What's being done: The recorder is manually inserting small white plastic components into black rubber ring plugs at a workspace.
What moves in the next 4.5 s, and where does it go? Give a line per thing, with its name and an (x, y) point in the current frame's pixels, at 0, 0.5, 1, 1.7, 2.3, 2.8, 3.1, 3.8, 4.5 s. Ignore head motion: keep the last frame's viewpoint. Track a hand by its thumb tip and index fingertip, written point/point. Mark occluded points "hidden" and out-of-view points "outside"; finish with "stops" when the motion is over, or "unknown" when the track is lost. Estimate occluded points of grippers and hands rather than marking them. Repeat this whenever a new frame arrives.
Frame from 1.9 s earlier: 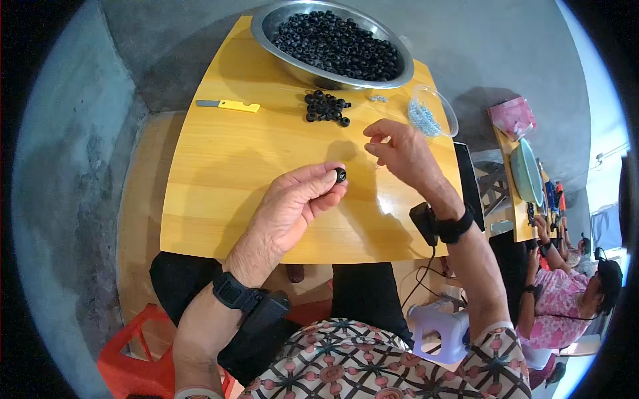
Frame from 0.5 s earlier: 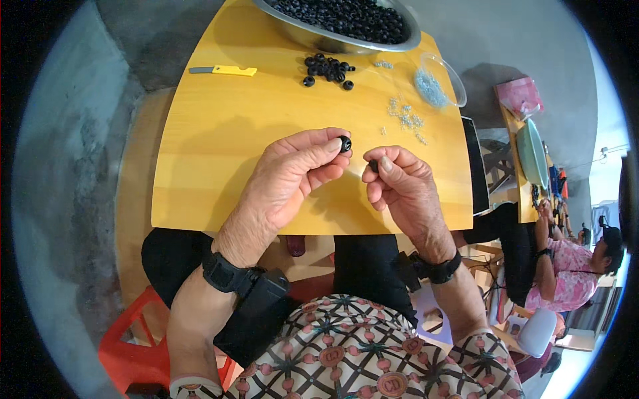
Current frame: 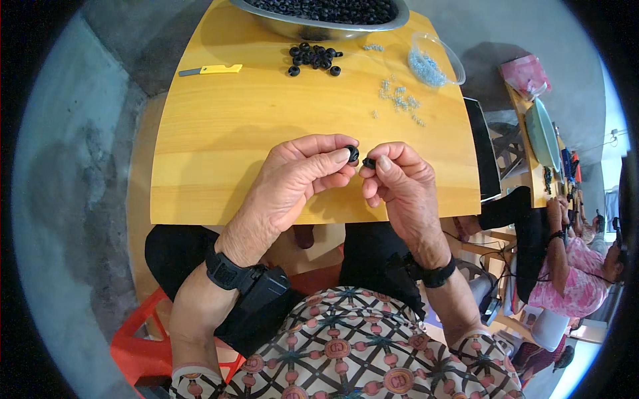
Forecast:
black ring housing: (352, 154) (362, 167) (378, 188) (397, 225) (425, 292) (429, 293) (431, 280) (414, 284) (451, 366)
small black plug insert: (368, 163) (376, 177) (388, 198) (404, 234) (428, 300) (432, 299) (432, 287) (414, 291) hidden
left hand: (339, 152)/(349, 142) (352, 166)/(360, 157) (370, 188)/(377, 174) (393, 230)/(395, 208) (416, 300)/(428, 267) (425, 302)/(428, 253) (427, 286)/(424, 249) (417, 284)/(410, 259) (451, 365)/(443, 358)
right hand: (383, 157)/(372, 155) (385, 184)/(384, 172) (394, 204)/(393, 193) (405, 237)/(408, 218) (425, 307)/(426, 280) (427, 304)/(435, 282) (427, 293)/(439, 271) (412, 292)/(427, 276) (445, 377)/(458, 358)

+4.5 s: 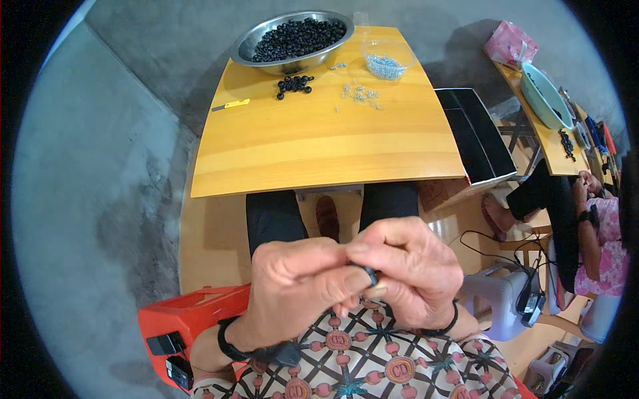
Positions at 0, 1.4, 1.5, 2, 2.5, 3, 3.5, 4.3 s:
black ring housing: (367, 275) (353, 231) (353, 235) (349, 252) (350, 246) (343, 232) (340, 228) hidden
left hand: (366, 273)/(366, 272) (341, 228)/(346, 243) (342, 231)/(347, 247) (339, 244)/(344, 256) (334, 235)/(337, 258) (330, 223)/(333, 243) (326, 223)/(337, 234) (275, 111)/(275, 102)
right hand: (361, 291)/(355, 248) (351, 247)/(344, 211) (351, 250)/(344, 213) (354, 257)/(347, 233) (350, 248)/(341, 223) (342, 246)/(341, 211) (345, 237)/(342, 209) (483, 121)/(482, 118)

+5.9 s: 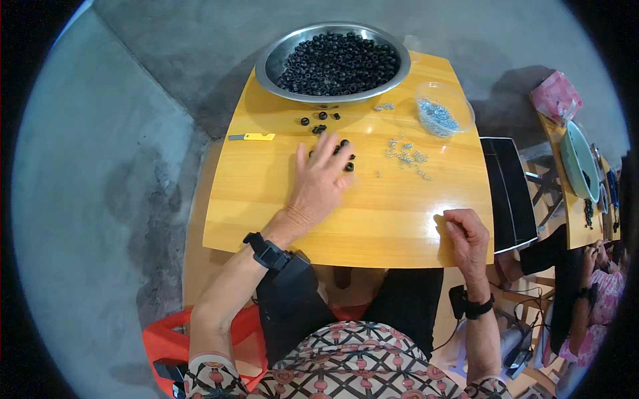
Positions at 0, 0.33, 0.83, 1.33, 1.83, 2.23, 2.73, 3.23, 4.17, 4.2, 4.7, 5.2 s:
pile of small black parts: (340, 151) (338, 156) (338, 156) (340, 161) (340, 156) (333, 151) (325, 153) stops
black ring housing: hidden hidden hidden hidden hidden hidden (304, 176) (304, 176) (310, 220) (313, 224) (319, 265) (362, 294)
small silvery spring: hidden hidden hidden hidden hidden hidden hidden hidden (412, 222) (412, 221) (417, 220) (377, 294)
left hand: (349, 173)/(347, 146) (326, 126)/(320, 111) (340, 136)/(335, 122) (344, 140)/(338, 128) (337, 162)/(336, 142) (332, 179)/(332, 163) (303, 195)/(302, 176) (306, 185)/(302, 167) (299, 216)/(309, 205) (299, 221)/(310, 210) (304, 265)/(314, 247) (349, 294)/(359, 276)
right hand: (450, 225)/(449, 217) (450, 225)/(448, 217) (450, 225)/(449, 217) (449, 225)/(448, 218) (450, 223)/(448, 215) (447, 222)/(446, 212) (388, 174)/(391, 163) (400, 202)/(400, 201) (416, 225)/(413, 219) (415, 224)/(413, 218) (422, 223)/(420, 216) (389, 298)/(393, 279)

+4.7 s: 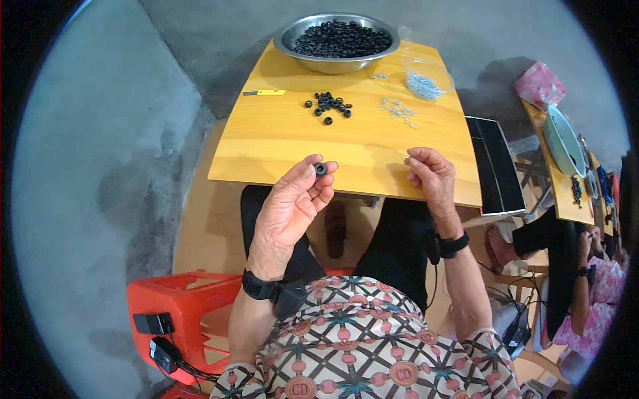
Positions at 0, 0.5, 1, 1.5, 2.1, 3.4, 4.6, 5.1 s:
black ring housing: (319, 170) (359, 191) (361, 198) (364, 206) (348, 198) (297, 195) (301, 199) (307, 207)
small silvery spring: (406, 160) (373, 197) (369, 199) (366, 206) (350, 199) (300, 197) (305, 199) (310, 206)
small black plug insert: (348, 106) (348, 106) (348, 106) (348, 106) (348, 106) (348, 106) (325, 200) (320, 214)
left hand: (307, 170)/(315, 159) (347, 192)/(356, 179) (349, 198)/(358, 184) (351, 206)/(362, 194) (339, 203)/(349, 190) (285, 202)/(300, 184) (285, 208)/(298, 186) (297, 216)/(303, 191)
right hand: (411, 162)/(408, 156) (385, 201)/(387, 179) (373, 204)/(378, 183) (369, 213)/(374, 198) (355, 205)/(363, 199) (356, 105)/(350, 102) (339, 202)/(335, 187) (326, 220)/(329, 204)

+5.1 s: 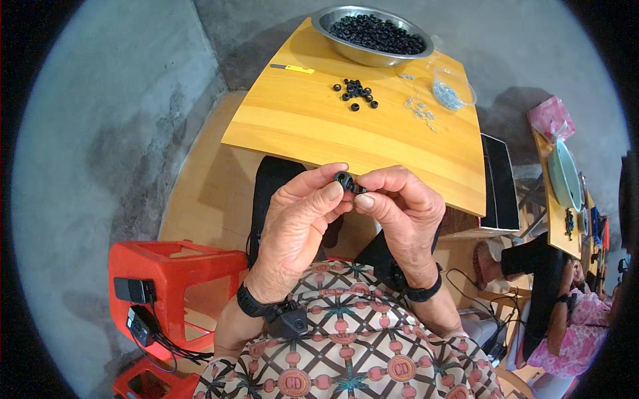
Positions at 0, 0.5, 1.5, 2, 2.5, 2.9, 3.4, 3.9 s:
black ring housing: (343, 181) (350, 189) (354, 223) (360, 235) (355, 256) (354, 287) (351, 291) (347, 307)
small black plug insert: (358, 190) (363, 196) (358, 233) (364, 244) (359, 265) hidden hidden hidden
left hand: (331, 189)/(339, 165) (340, 197)/(344, 171) (346, 218)/(346, 183) (351, 228)/(357, 199) (350, 254)/(355, 246) (351, 287)/(352, 286) (345, 285)/(346, 291) (342, 305)/(339, 312)
right hand: (358, 199)/(363, 183) (357, 203)/(367, 190) (344, 240)/(350, 202) (352, 253)/(356, 217) (350, 268)/(354, 239) (348, 293)/(347, 275) (345, 299)/(346, 281) (346, 311)/(345, 297)

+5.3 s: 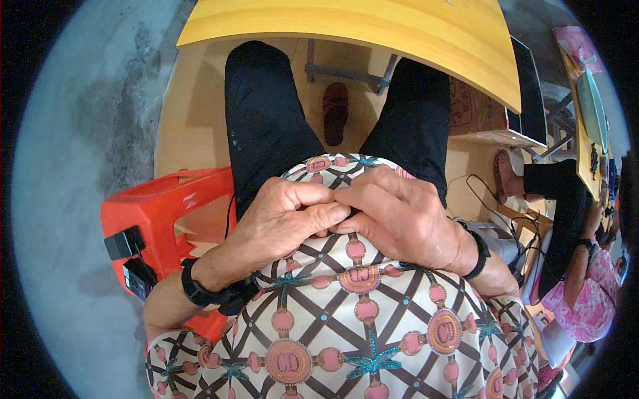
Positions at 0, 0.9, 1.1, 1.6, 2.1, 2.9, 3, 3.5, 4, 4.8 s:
black ring housing: (352, 211) (384, 114) (396, 117) (395, 94) (404, 99) (531, 79) (529, 86) hidden hidden hidden
small black plug insert: hidden hidden (397, 125) (400, 106) (408, 108) hidden hidden hidden hidden hidden
left hand: (346, 209)/(343, 223) (375, 106)/(373, 138) (390, 104)/(386, 134) (392, 78)/(386, 109) (400, 90)/(386, 117) (334, 3)/(339, 11) outside outside outside outside
right hand: (350, 225)/(349, 199) (377, 135)/(387, 97) (391, 150)/(399, 95) (396, 121)/(401, 74) (407, 115)/(413, 78) (538, 86)/(532, 74) (535, 92)/(529, 83) (537, 67)/(533, 61) outside outside

